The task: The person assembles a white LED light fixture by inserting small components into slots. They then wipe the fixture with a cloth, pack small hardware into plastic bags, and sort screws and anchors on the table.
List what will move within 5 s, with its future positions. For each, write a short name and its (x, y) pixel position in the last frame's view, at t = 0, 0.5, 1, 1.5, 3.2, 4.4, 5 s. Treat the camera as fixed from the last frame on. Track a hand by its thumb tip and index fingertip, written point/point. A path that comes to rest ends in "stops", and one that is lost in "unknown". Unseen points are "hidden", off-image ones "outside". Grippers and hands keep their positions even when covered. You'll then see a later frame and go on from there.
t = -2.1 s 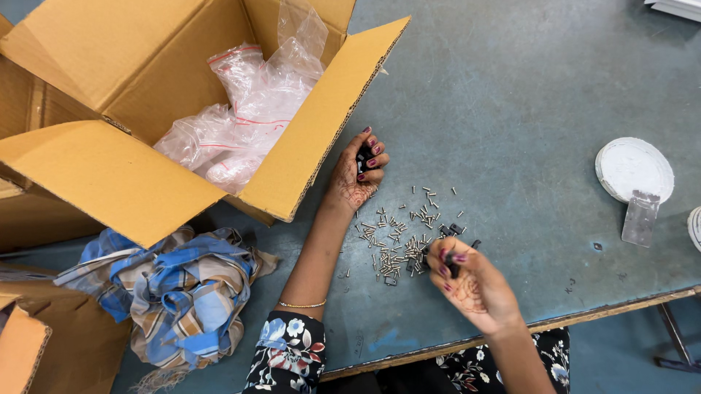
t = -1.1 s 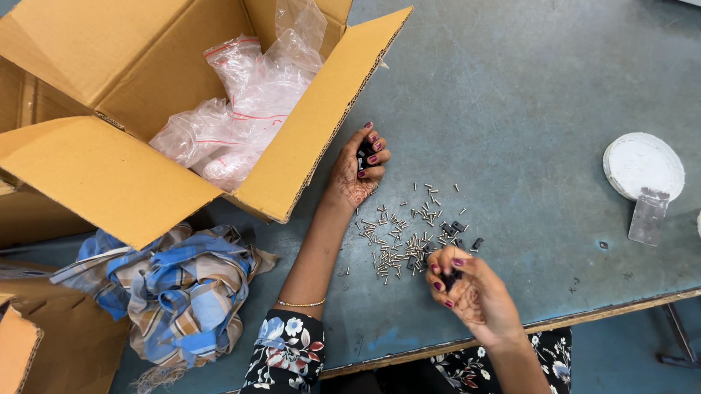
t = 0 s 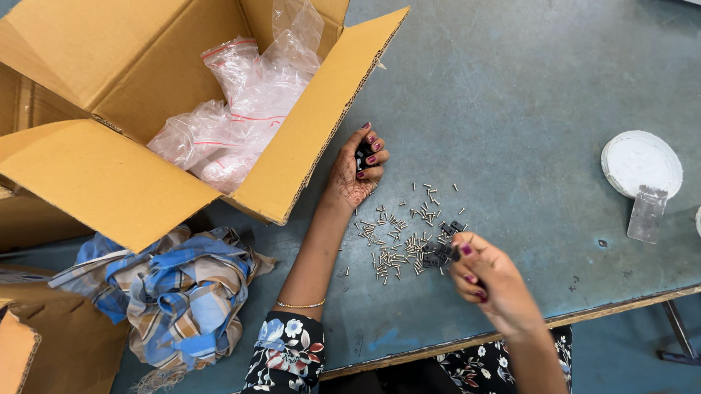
handful of small black plastic parts: (363, 155) (362, 156) (362, 156) (355, 156) hidden (337, 158) (333, 156)
bunch of small black plastic clips: (471, 274) (458, 262) (468, 258) (491, 237) (449, 252) hidden hidden
right hand: (463, 250)/(452, 251) (436, 253)/(435, 239) (460, 242)/(453, 234) (471, 224)/(464, 227) (436, 239)/(441, 226) (449, 252)/(453, 233) (447, 252)/(453, 237)

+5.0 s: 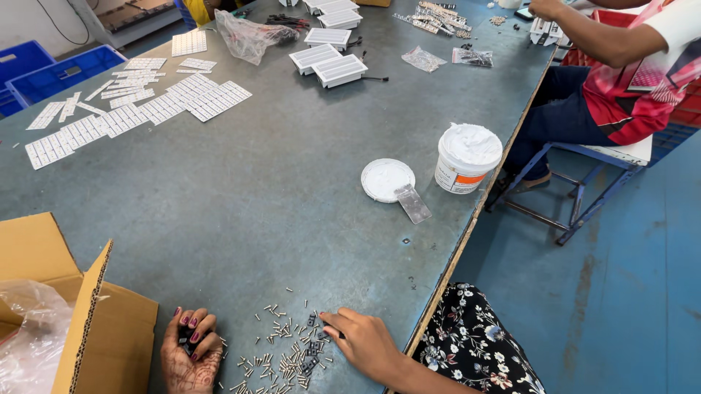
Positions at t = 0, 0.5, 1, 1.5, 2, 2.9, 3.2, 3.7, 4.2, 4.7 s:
handful of small black plastic parts: (186, 338) (188, 336) (205, 323) (207, 318) (206, 319) (207, 318) (206, 318) (208, 318) (210, 315) (215, 310)
bunch of small black plastic clips: hidden (355, 303) (348, 300) (352, 305) (356, 310) (353, 309) (357, 313) (349, 333) (358, 318) (347, 331)
left hand: (178, 310)/(182, 326) (179, 310)/(184, 326) (192, 299)/(199, 312) (194, 295)/(203, 308) (193, 296)/(203, 308) (193, 295)/(202, 308) (192, 294)/(201, 308) (194, 294)/(203, 308) (196, 292)/(205, 306) (199, 288)/(209, 301)
right hand: (325, 333)/(322, 316) (336, 307)/(332, 310) (327, 305)/(318, 309) (315, 313)/(308, 302) (333, 296)/(336, 312) (348, 294)/(344, 302) (336, 324)/(329, 328) (331, 341)/(316, 325) (341, 297)/(349, 319) (335, 331)/(327, 315)

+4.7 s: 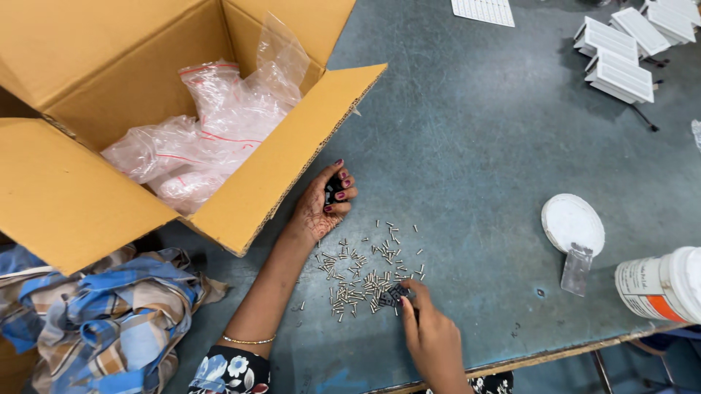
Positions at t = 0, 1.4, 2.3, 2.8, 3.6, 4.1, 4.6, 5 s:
bunch of small black plastic clips: (415, 312) (436, 330) (441, 318) (444, 310) (413, 324) (433, 316) (415, 320) (423, 309)
right hand: (406, 301)/(409, 283) (426, 297)/(417, 320) (390, 292)/(396, 285) (438, 287)/(423, 296) (390, 313)/(391, 288) (429, 288)/(415, 295) (393, 307)/(388, 289) (382, 309)/(382, 288)

